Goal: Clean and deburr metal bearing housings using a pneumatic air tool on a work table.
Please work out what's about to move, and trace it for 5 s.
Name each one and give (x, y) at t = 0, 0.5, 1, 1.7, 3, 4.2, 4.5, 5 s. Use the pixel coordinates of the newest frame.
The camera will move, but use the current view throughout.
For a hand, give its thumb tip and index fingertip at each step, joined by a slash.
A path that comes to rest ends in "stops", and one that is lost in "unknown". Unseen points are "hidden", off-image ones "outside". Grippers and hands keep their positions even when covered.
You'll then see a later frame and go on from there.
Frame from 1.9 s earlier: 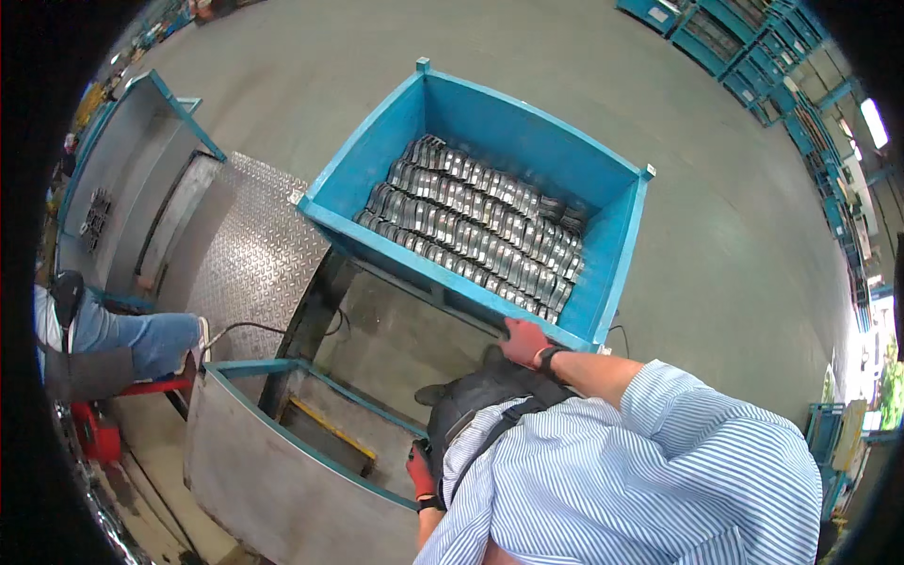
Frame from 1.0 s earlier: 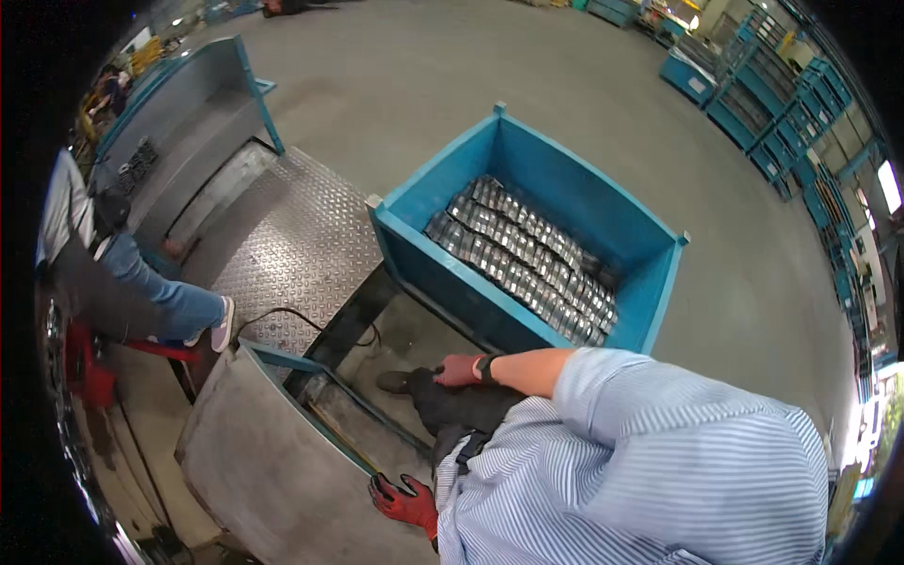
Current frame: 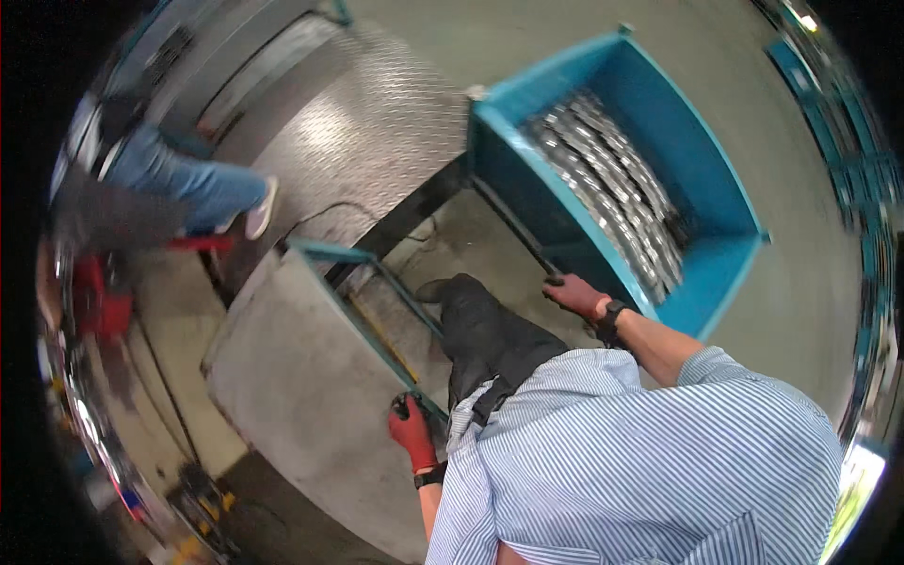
silver pneumatic pencil grinder: hidden hidden hidden hidden (532, 544) (554, 535) (541, 524) (511, 535)
left hand: (414, 395)/(406, 397) (455, 409)/(460, 410) (441, 407)/(442, 402) (399, 478)/(408, 415) outside/(480, 564) (521, 545)/(495, 546) (506, 550)/(479, 547) (494, 559)/(469, 546)
right hand: (548, 289)/(549, 282) (333, 230)/(315, 213) (300, 253)/(297, 245) (575, 497)/(515, 535) (555, 491)/(533, 499) (563, 514)/(583, 513) (572, 500)/(560, 500) (545, 510)/(523, 500)

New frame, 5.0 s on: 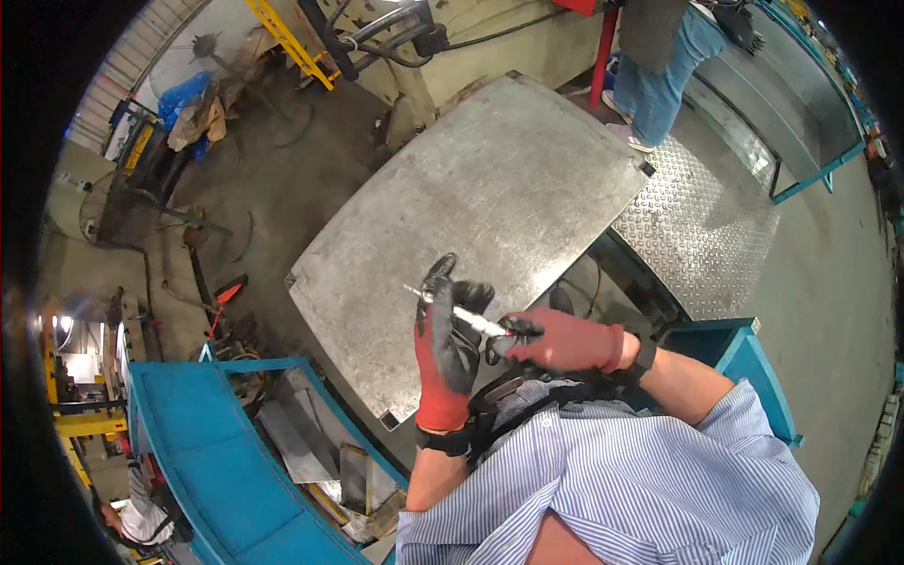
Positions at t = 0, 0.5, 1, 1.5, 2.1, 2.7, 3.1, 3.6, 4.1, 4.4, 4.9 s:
silver pneumatic pencil grinder: (473, 319) (452, 329) (454, 307) (519, 231) (664, 210) (677, 251) (673, 267) (674, 276) (678, 275) (680, 270) (686, 259)
stamped metal bearing housing: hidden hidden hidden hidden hidden hidden outside outside outside outside (481, 40)
left hand: (452, 293)/(459, 268) (466, 332)/(479, 307) (472, 305)/(483, 290) (533, 226)/(540, 224) (554, 44)/(535, 50) outside outside outside outside outside (452, 32)/(471, 31)
right hand: (513, 357)/(506, 336) (525, 338)/(529, 363) (532, 356)/(517, 338) (569, 274)/(563, 249) (671, 243)/(675, 230) (678, 278)/(685, 272) (674, 292)/(679, 294) (671, 304)/(678, 302) (678, 303)/(682, 302) (680, 300)/(684, 296) (688, 287)/(691, 282)

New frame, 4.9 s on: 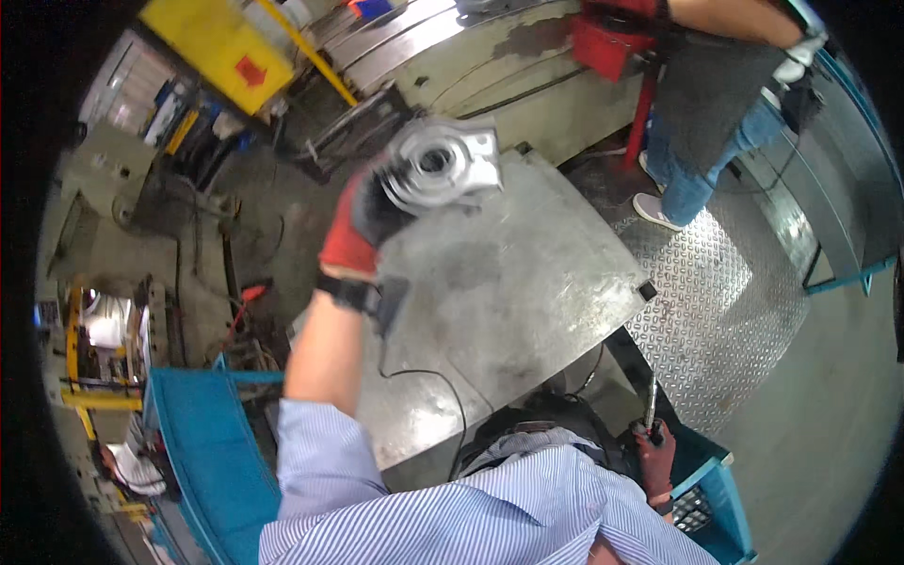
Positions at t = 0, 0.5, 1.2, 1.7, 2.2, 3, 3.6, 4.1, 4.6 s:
silver pneumatic pencil grinder: (651, 404) (616, 376) (472, 444) (471, 471) (491, 474) (474, 451) stops
stamped metal bearing housing: (438, 161) (376, 350) (400, 372) (411, 357) (402, 355) (442, 415) (444, 409) (441, 413) (444, 405)
left hand: (401, 156)/(430, 146) (380, 364)/(386, 348) (394, 375)/(386, 369) (412, 350)/(409, 346) (402, 349)/(399, 350) (440, 418)/(426, 421) (437, 411)/(422, 416) stops
right hand: (641, 435)/(648, 428) (618, 401)/(621, 378) (469, 465)/(478, 446) (463, 492)/(475, 474) (484, 493)/(493, 478) (471, 464)/(485, 449) stops

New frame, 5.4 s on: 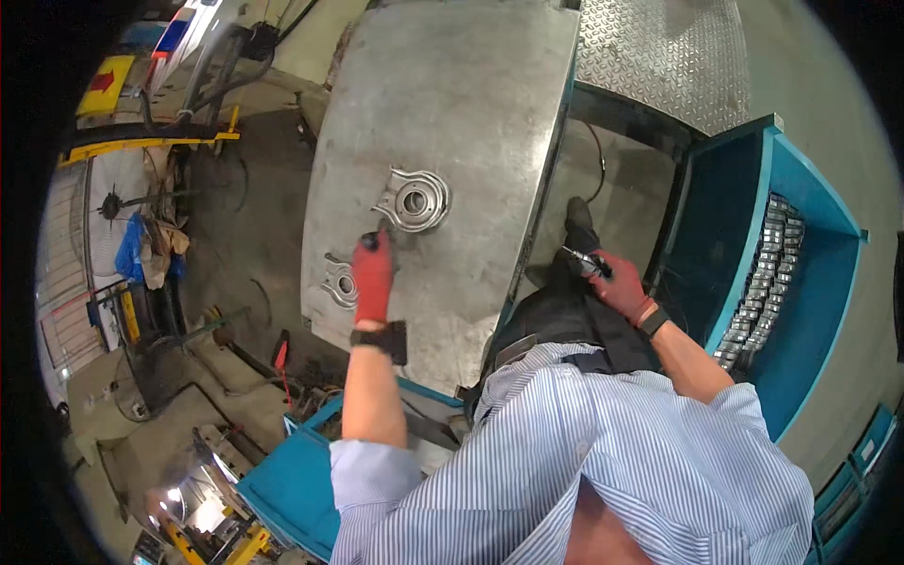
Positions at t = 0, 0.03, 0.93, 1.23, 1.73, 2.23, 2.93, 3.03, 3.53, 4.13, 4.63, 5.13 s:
silver pneumatic pencil grinder: (590, 263) (591, 262) (557, 271) (551, 269) (552, 268) (552, 268) (570, 262) (571, 260) (578, 259) (586, 262) (559, 257) (545, 258)
stamped metal bearing housing: (414, 201) (414, 201) (492, 253) (490, 252) (491, 251) (494, 248) (343, 288) (339, 284) (338, 279) stops
stamped metal bearing housing: hidden hidden (422, 195) (422, 195) (422, 195) (422, 195) (422, 195) (422, 195) (422, 195) (423, 195) (485, 239) (489, 239)
left hand: (386, 231)/(380, 245) (398, 223)/(395, 237) (488, 265)/(496, 276) (485, 266)/(485, 277) (490, 262)/(490, 274) (491, 259)/(494, 271) (345, 296)/(357, 298) (337, 294)/(340, 296) (333, 298)/(330, 299) (424, 201)/(408, 223) (485, 247)/(488, 257) (490, 247)/(491, 259)
right hand: (595, 277)/(598, 257) (594, 278)/(597, 257) (565, 286)/(564, 262) (556, 284)/(557, 261) (556, 284)/(558, 261) (558, 284)/(558, 259) (576, 275)/(575, 258) (579, 275)/(579, 257) (583, 276)/(585, 253) (589, 279)/(588, 255) (564, 272)/(561, 250) (551, 272)/(548, 251)

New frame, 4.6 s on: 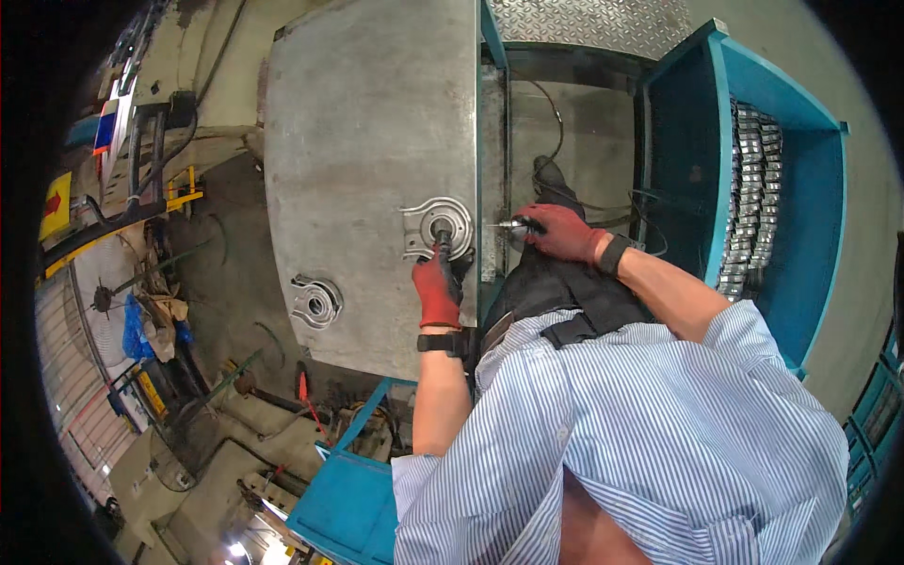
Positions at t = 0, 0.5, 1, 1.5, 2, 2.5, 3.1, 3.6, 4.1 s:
silver pneumatic pencil grinder: (521, 225) (509, 229) (507, 227) (507, 229) (533, 212) (541, 213) (551, 210) (566, 180) (569, 87)
stamped metal bearing housing: (439, 229) (445, 227) (444, 227) (444, 228) (397, 273) (320, 307) (323, 286) (316, 290) (316, 290)
left hand: (445, 236)/(453, 244) (451, 234)/(457, 245) (453, 236)/(454, 245) (451, 235)/(461, 244) (390, 283)/(394, 284) (315, 323)/(314, 324) (325, 303)/(329, 305) (297, 306)/(281, 321) (156, 64)/(146, 77)
right hand: (530, 238)/(522, 217) (520, 242)/(511, 221) (518, 239)/(510, 219) (519, 241)/(511, 219) (540, 224)/(534, 206) (550, 225)/(543, 208) (558, 224)/(553, 204) (570, 193)/(571, 178) (574, 97)/(570, 86)

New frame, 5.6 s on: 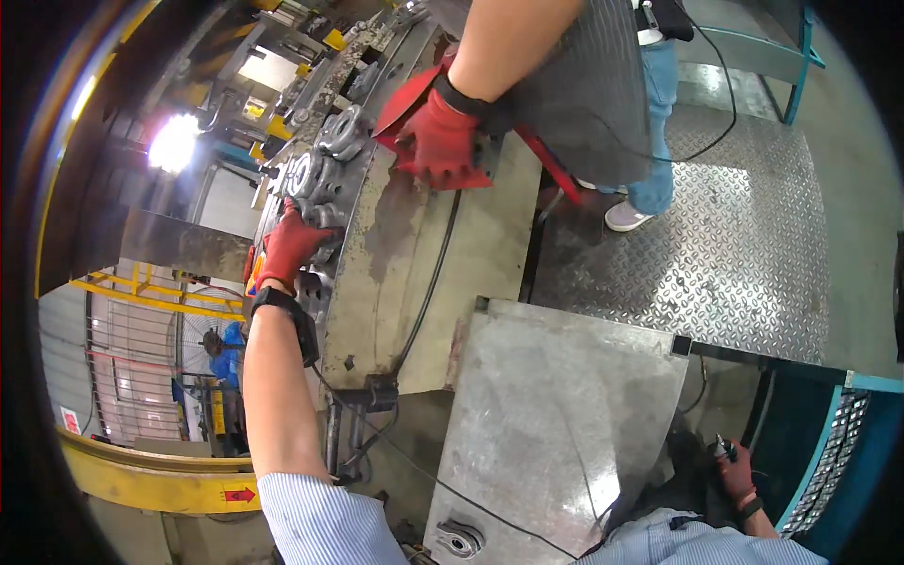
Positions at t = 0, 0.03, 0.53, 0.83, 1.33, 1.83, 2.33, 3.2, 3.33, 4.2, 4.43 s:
silver pneumatic pencil grinder: (726, 449) (726, 448) (717, 450) (719, 455) (722, 454) (719, 451) (716, 431) (733, 443) (731, 444) (746, 440) (745, 431)
stack of metal bearing housings: (319, 226) (320, 224) (318, 220) (321, 215) (325, 211) (325, 194) (307, 184) (314, 207) (309, 214) (488, 502) (466, 501)
left hand: (341, 234)/(291, 196) (340, 234)/(292, 196) (340, 232)/(292, 197) (347, 228)/(293, 196) (360, 237)/(300, 194) (356, 230)/(299, 192) (355, 233)/(306, 182) (285, 211)/(288, 207) (283, 230)/(276, 215) (451, 508)/(457, 501) (442, 518)/(449, 508)
right hand: (724, 456)/(725, 446) (724, 456)/(726, 446) (720, 459)/(721, 451) (721, 464)/(723, 456) (724, 462)/(726, 450) (717, 464)/(724, 449) (715, 442)/(715, 429) (730, 458)/(735, 445) (733, 454)/(735, 445) (747, 449)/(744, 436) (746, 445)/(741, 434)

